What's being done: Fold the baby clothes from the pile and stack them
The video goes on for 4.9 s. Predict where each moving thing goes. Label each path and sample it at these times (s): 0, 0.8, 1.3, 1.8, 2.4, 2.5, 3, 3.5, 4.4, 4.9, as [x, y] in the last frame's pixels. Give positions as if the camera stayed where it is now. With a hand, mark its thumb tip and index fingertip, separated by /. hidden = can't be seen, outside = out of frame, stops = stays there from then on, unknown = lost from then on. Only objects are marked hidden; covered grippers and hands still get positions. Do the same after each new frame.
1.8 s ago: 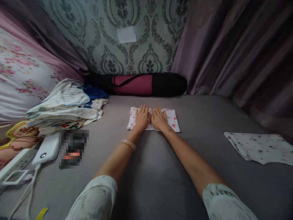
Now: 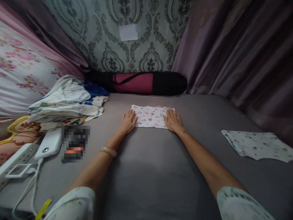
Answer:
white baby garment with pink print and pink collar: [153, 117] [153, 117] [153, 117] [154, 117] [153, 117] [153, 118] [153, 118] [153, 118] [154, 118] [157, 108]
left hand: [137, 117]/[135, 112] [137, 119]/[134, 113] [135, 117]/[133, 112] [133, 115]/[132, 112] [128, 113]/[129, 110] [128, 113]/[128, 110] [138, 120]/[138, 114] [143, 116]/[142, 113] [141, 112]/[141, 111] [139, 101]/[139, 97]
right hand: [165, 116]/[168, 110] [151, 115]/[153, 110] [143, 114]/[145, 109] [137, 114]/[138, 108] [131, 112]/[132, 107] [131, 113]/[133, 107] [144, 116]/[147, 110] [163, 116]/[166, 109] [168, 111]/[168, 110] [179, 102]/[175, 99]

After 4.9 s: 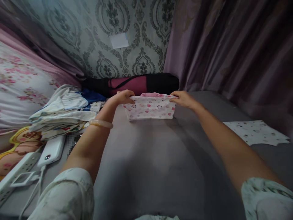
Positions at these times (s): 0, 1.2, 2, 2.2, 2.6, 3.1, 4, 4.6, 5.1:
white baby garment with pink print and pink collar: [150, 107] [151, 135] stops
left hand: [133, 103]/[134, 99] [123, 146]/[134, 137] [133, 119]/[132, 119] [130, 119]/[130, 117] [148, 129]/[147, 123] [146, 130]/[143, 123] [138, 128]/[135, 121] [146, 128]/[144, 122] [151, 132]/[149, 125]
right hand: [171, 99]/[168, 97] [182, 144]/[171, 143] [157, 123]/[154, 120] [153, 125]/[151, 120] [149, 130]/[149, 122] [150, 130]/[151, 123] [165, 126]/[167, 119] [159, 126]/[160, 120] [155, 128]/[155, 122]

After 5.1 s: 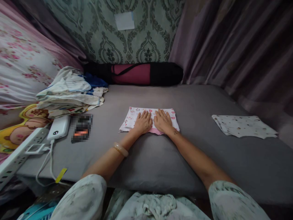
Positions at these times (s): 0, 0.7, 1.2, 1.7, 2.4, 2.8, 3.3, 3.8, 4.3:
left hand: [152, 119]/[150, 113] [140, 120]/[140, 115] [129, 117]/[131, 112] [123, 115]/[123, 110] [133, 117]/[135, 111] [141, 116]/[141, 112] [148, 118]/[146, 114] [148, 121]/[146, 115] [141, 114]/[138, 109]
right hand: [156, 116]/[156, 111] [144, 117]/[146, 110] [137, 116]/[139, 110] [128, 115]/[131, 108] [138, 117]/[139, 111] [144, 116]/[145, 110] [151, 119]/[152, 112] [160, 121]/[160, 114] [166, 114]/[167, 109]

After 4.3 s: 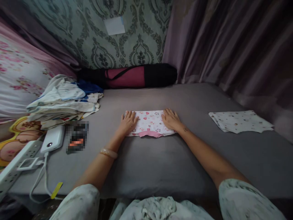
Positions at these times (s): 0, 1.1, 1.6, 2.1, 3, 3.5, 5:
white baby garment with pink print and pink collar: [150, 123] [149, 123] [188, 117] [254, 111] [259, 114] [246, 117] [213, 114]
left hand: [137, 117]/[134, 112] [130, 121]/[125, 124] [168, 107]/[165, 109] [225, 105]/[219, 110] [221, 119]/[211, 111] [225, 124]/[218, 118] [119, 116]/[119, 118]
right hand: [163, 115]/[164, 110] [167, 122]/[170, 123] [206, 119]/[205, 118] [281, 108]/[275, 108] unknown

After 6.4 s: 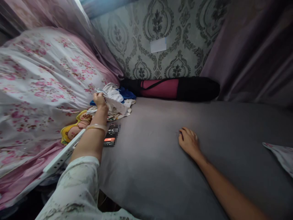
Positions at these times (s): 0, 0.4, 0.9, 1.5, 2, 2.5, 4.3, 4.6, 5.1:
white baby top with blue trim and ties: [110, 99] [131, 103] [156, 116] [171, 128] [162, 132] [155, 133] [189, 120] [192, 107] [185, 129]
left hand: [103, 94]/[101, 93] [123, 87]/[121, 90] [155, 96]/[153, 98] [179, 103]/[177, 104] [158, 103]/[158, 105] [149, 105]/[149, 109] [168, 89]/[167, 89] [164, 90]/[164, 90] [161, 103]/[160, 104]
right hand: [181, 135]/[179, 131] [181, 135]/[179, 131] [181, 135]/[178, 131] [181, 127]/[183, 120] [176, 127]/[178, 116] [172, 125]/[170, 124] [229, 88]/[229, 91] [232, 87]/[230, 89] [226, 106]/[219, 108]

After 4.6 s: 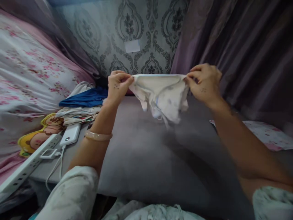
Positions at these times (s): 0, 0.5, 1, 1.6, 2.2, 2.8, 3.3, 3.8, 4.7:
white baby top with blue trim and ties: [159, 96] [155, 113] [159, 112] [160, 118] [157, 101] [159, 127] [157, 145] [156, 136] [155, 126]
left hand: [138, 83]/[138, 83] [136, 94]/[136, 96] [142, 99]/[142, 100] [143, 98]/[143, 98] [140, 85]/[140, 86] [120, 101]/[125, 93] [140, 117]/[140, 120] [143, 114]/[143, 116] [147, 111]/[148, 109]
right hand: [183, 80]/[183, 82] [179, 93]/[178, 96] [182, 99]/[182, 102] [184, 100]/[181, 103] [178, 84]/[178, 87] [204, 101]/[201, 101] [174, 117]/[173, 119] [168, 116]/[169, 118] [163, 112]/[161, 110]

